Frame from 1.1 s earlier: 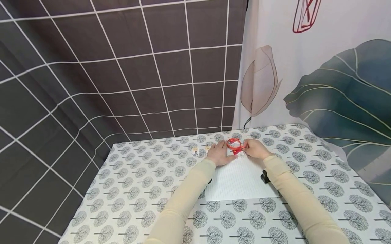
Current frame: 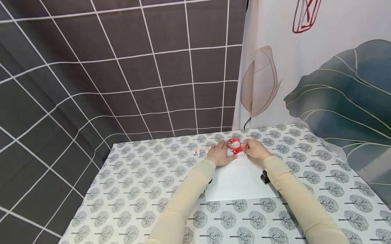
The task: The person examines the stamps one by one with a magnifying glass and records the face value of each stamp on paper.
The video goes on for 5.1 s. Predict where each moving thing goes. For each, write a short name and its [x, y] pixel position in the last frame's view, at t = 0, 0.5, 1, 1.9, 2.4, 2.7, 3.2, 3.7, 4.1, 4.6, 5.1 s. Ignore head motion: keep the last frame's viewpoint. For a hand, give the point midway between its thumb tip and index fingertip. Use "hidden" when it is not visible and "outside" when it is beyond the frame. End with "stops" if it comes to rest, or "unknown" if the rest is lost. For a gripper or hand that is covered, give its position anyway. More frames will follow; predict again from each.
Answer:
red magnifying glass: [239, 146] [241, 145] [241, 145] [261, 142] [286, 148] [290, 152] [291, 153] [292, 154] [293, 154] [290, 151] [290, 151]
right hand: [247, 150] [248, 148] [249, 148] [268, 145] [293, 151] [299, 157] [300, 158] [299, 153] [293, 149] [279, 152] [271, 159]

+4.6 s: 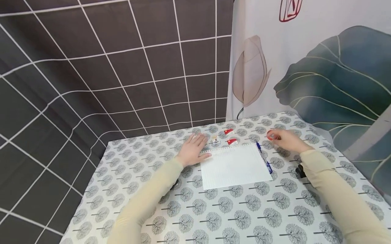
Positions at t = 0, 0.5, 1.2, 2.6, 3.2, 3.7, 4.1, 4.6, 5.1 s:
blue ballpoint pen: [264, 158] [264, 158] [266, 158] [248, 140] [249, 124] [256, 124] [258, 132] [254, 137] [250, 137]
left hand: [212, 147] [213, 158] unknown
right hand: [271, 139] [264, 147] [264, 147] [264, 145] [259, 139] [256, 138] [252, 142] [247, 145] [245, 146]

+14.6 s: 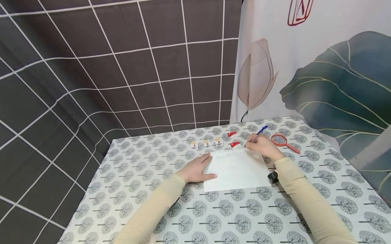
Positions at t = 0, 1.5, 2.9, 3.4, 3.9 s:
blue ballpoint pen: [256, 136] [273, 140] [273, 157] [277, 161] [280, 163]
right hand: [252, 148] [265, 142] [271, 147] [273, 152] [273, 152]

